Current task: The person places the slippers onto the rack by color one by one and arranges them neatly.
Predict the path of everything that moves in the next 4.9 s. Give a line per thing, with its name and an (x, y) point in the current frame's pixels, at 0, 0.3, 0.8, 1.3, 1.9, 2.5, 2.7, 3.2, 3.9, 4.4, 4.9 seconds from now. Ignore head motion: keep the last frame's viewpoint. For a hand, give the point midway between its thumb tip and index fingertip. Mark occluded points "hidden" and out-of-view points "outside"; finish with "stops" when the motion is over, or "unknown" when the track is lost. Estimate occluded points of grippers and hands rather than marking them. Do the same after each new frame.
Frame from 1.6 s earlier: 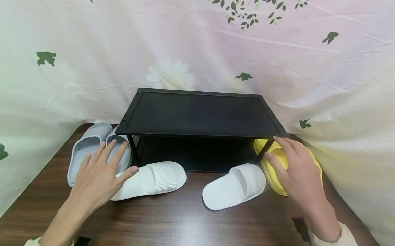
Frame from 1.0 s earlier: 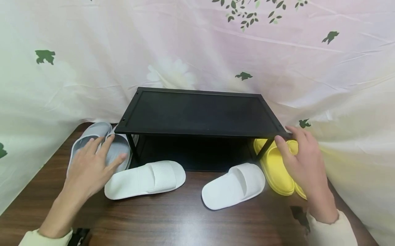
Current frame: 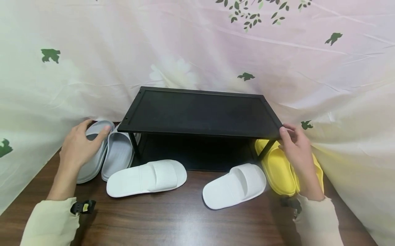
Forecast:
gray slipper: (93, 151) (95, 150) (95, 150) (95, 149) (95, 148) (94, 146) (93, 146) (91, 144) (91, 138) (92, 130) (95, 122)
left hand: (98, 122) (94, 120) (89, 122) (89, 128) (90, 133) (89, 130) (87, 129) (84, 129) (81, 122) (82, 115) (83, 104)

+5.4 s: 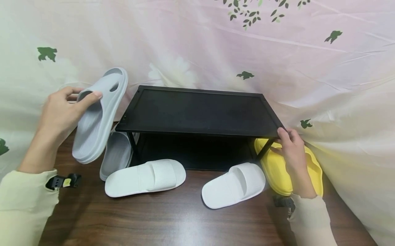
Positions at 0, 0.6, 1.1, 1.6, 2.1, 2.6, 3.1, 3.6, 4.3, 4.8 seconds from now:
gray slipper: (100, 114) (114, 108) (127, 106) (138, 105) (142, 105) (147, 106) stops
left hand: (93, 92) (109, 85) (126, 82) (140, 85) (145, 85) (152, 86) (151, 84) (141, 78) (126, 93) (123, 108)

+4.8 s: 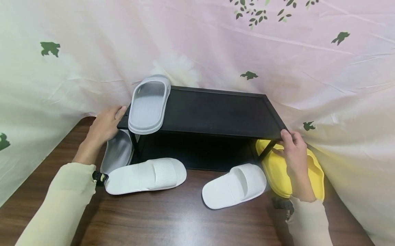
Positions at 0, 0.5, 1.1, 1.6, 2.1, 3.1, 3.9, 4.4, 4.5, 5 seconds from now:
gray slipper: (118, 150) (118, 150) (118, 150) (117, 149) (116, 143) (108, 131) (101, 122) (95, 114) (96, 113) (104, 107)
left hand: (125, 106) (127, 121) (120, 126) (118, 127) (112, 121) (103, 110) (97, 98) (92, 87) (91, 85) (99, 76)

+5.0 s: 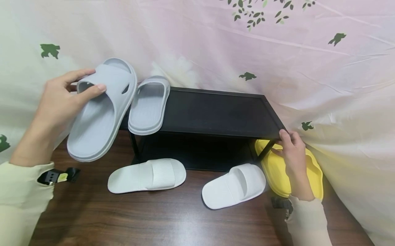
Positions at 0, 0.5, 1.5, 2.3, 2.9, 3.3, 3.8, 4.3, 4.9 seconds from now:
gray slipper: (104, 109) (118, 108) (154, 101) (173, 98) (181, 98) (185, 110) stops
left hand: (99, 78) (117, 76) (158, 66) (178, 63) (185, 65) (183, 72) (184, 80) (187, 84) (183, 88)

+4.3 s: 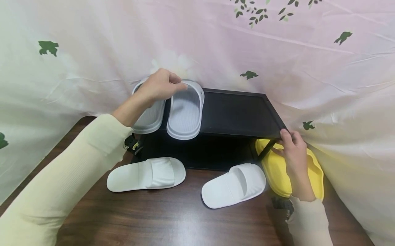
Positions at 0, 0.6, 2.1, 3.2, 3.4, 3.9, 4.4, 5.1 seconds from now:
left hand: (187, 83) (183, 87) (171, 133) (156, 154) (153, 156) (150, 161) (149, 165) (147, 165)

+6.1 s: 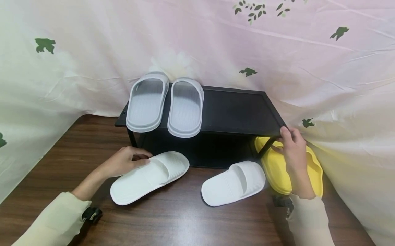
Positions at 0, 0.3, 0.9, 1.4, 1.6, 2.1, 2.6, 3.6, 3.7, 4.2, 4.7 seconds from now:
white ribbed slipper: (150, 178) (153, 178) (162, 178) (172, 178) (176, 179) (184, 179) (193, 180) (208, 179) (210, 178) (220, 168) (223, 139)
left hand: (152, 162) (154, 162) (160, 162) (169, 162) (173, 161) (180, 161) (190, 161) (209, 157) (211, 156) (217, 143) (217, 117)

